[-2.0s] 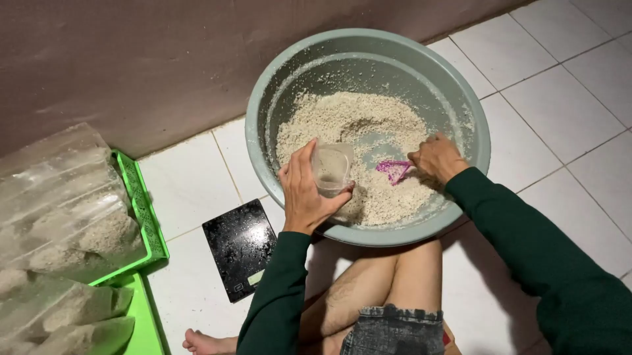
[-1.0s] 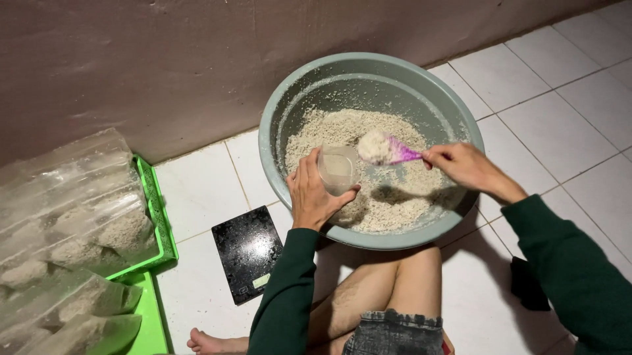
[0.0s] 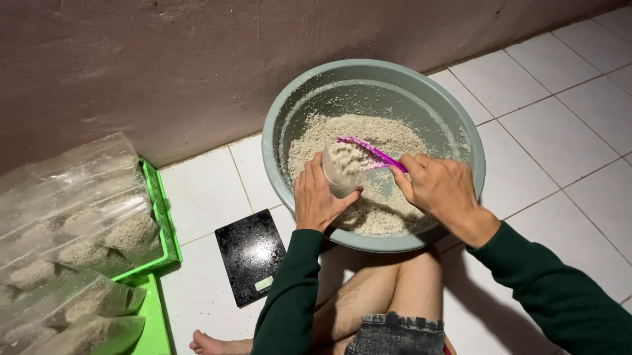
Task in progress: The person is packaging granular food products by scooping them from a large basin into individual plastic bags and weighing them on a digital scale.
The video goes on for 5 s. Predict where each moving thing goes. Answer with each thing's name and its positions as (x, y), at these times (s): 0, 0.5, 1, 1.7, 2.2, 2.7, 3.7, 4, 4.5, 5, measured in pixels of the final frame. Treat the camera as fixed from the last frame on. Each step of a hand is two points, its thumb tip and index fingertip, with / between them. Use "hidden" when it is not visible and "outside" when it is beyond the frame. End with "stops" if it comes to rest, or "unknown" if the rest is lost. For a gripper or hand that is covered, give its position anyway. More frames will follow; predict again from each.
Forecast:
purple plastic scoop: (377, 155) (370, 158) (388, 144) (392, 189) (391, 177) (396, 141) (377, 156) (378, 156) (372, 157) (397, 136)
right hand: (397, 168)/(411, 170) (393, 170)/(405, 171) (414, 158)/(416, 163) (405, 186)/(413, 188) (413, 178)/(413, 190) (422, 148)/(419, 158) (398, 165)/(402, 166) (398, 166)/(403, 164) (395, 166)/(400, 162) (418, 151)/(417, 150)

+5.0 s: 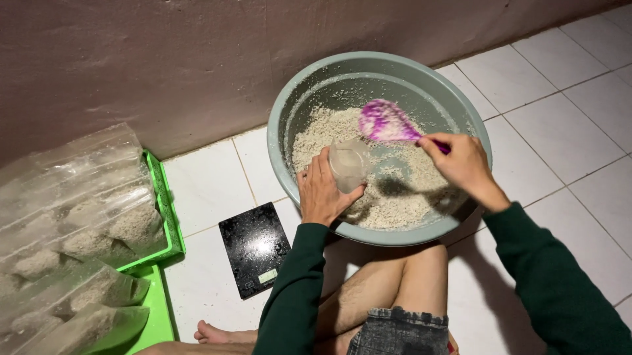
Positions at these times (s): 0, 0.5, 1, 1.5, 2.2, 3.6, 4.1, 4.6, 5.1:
purple plastic scoop: (403, 129) (398, 176) (393, 180) (414, 133) (384, 148) (415, 151) (386, 173) (394, 174) (410, 135)
right hand: (424, 144)/(423, 143) (413, 175)/(419, 176) (414, 178)/(413, 186) (444, 144)/(437, 144) (407, 158)/(408, 159) (432, 158)/(436, 159) (407, 164)/(402, 163) (416, 176)/(416, 183) (436, 144)/(430, 145)

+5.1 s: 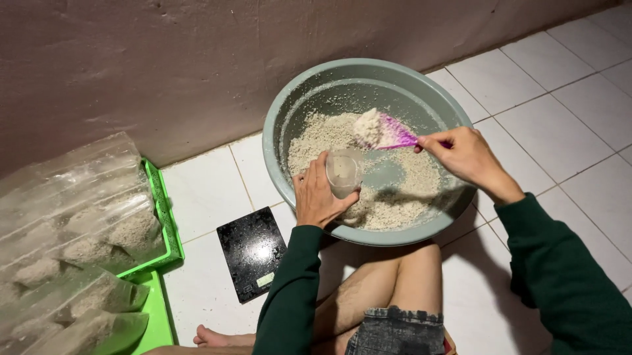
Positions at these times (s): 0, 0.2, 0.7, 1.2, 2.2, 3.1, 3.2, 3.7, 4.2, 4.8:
purple plastic scoop: (401, 137) (386, 148) (381, 150) (374, 153) (412, 131) (389, 184) (395, 183) (405, 139) (383, 150) (376, 152)
right hand: (426, 145)/(421, 147) (413, 151)/(408, 157) (403, 158)/(404, 158) (399, 161)/(403, 161) (429, 137)/(430, 140) (402, 185)/(409, 192) (407, 183)/(410, 192) (429, 147)/(423, 152) (404, 158)/(397, 153) (403, 162)/(403, 162)

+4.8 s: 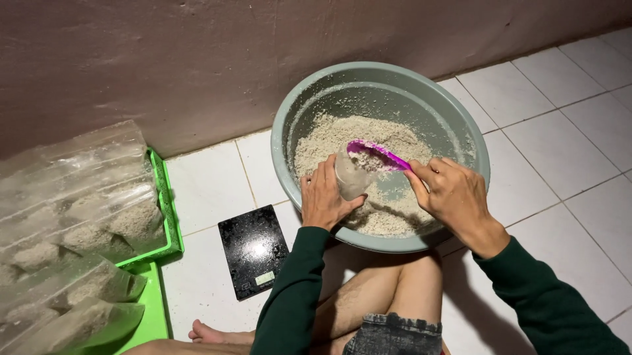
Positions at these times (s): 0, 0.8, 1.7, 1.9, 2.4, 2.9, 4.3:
purple plastic scoop: (387, 158) (426, 144) (392, 195) (393, 195) (411, 146) (389, 157) (406, 132)
right hand: (414, 170)/(413, 169) (443, 155)/(447, 157) (411, 194)/(415, 201) (411, 196)/(411, 201) (434, 158)/(431, 159) (408, 166)/(403, 166) (429, 146)/(429, 146)

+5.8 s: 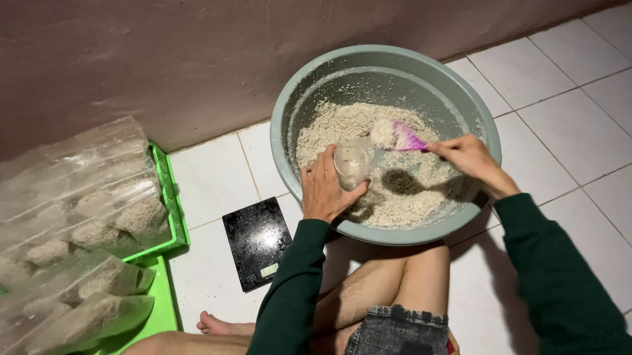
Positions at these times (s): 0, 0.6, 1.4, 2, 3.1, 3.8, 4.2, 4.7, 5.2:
purple plastic scoop: (410, 141) (388, 147) (416, 167) (393, 178) (381, 148) (403, 184) (414, 190) stops
clear plastic bag of grains: (354, 168) (353, 167) (353, 168) (355, 167) (354, 164) (352, 174) (346, 180) (342, 177) (337, 142)
left hand: (366, 184)/(335, 143) (365, 182)/(334, 145) (365, 185)/(333, 146) (366, 186)/(335, 145) (364, 183)/(334, 144) (333, 157)/(337, 149) (330, 159)/(331, 152) (316, 164)/(314, 164) (304, 139)/(303, 140)
right hand: (432, 151)/(433, 153) (411, 159)/(412, 157) (431, 159)/(435, 165) (408, 177)/(409, 183) (407, 162)/(412, 161) (419, 183)/(420, 185) (364, 187)/(368, 179) (370, 173)/(370, 171) (371, 117)/(374, 123)

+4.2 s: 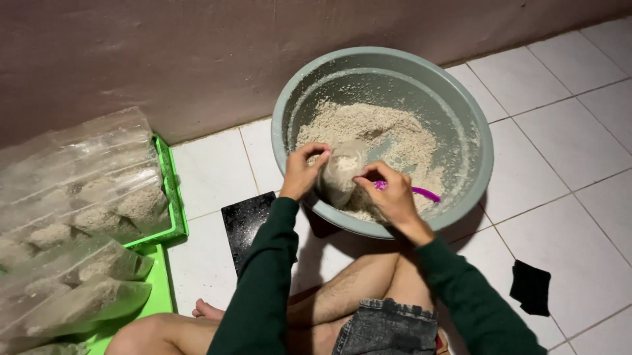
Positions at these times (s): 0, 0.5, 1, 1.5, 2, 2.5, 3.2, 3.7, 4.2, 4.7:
clear plastic bag of grains: (342, 175) (338, 171) (331, 134) (249, 199) (256, 209) (271, 209) (280, 213) (280, 213) (280, 213) (265, 209)
left hand: (327, 154)/(328, 147) (313, 158)/(311, 158) (299, 130)/(298, 130) (220, 201)/(218, 201) (233, 218)/(232, 216) (248, 240)/(242, 216) (233, 233)/(235, 225) (237, 241)/(242, 236) (236, 244)/(243, 238) (249, 232)/(233, 207)
right hand: (358, 181)/(363, 173) (364, 167)/(365, 165) (363, 111)/(366, 116) (263, 181)/(266, 183) (273, 195)/(273, 193) (288, 223)/(282, 208) (301, 210)/(295, 201) (302, 211)/(296, 200) (299, 213)/(293, 213) (282, 207)/(278, 196)

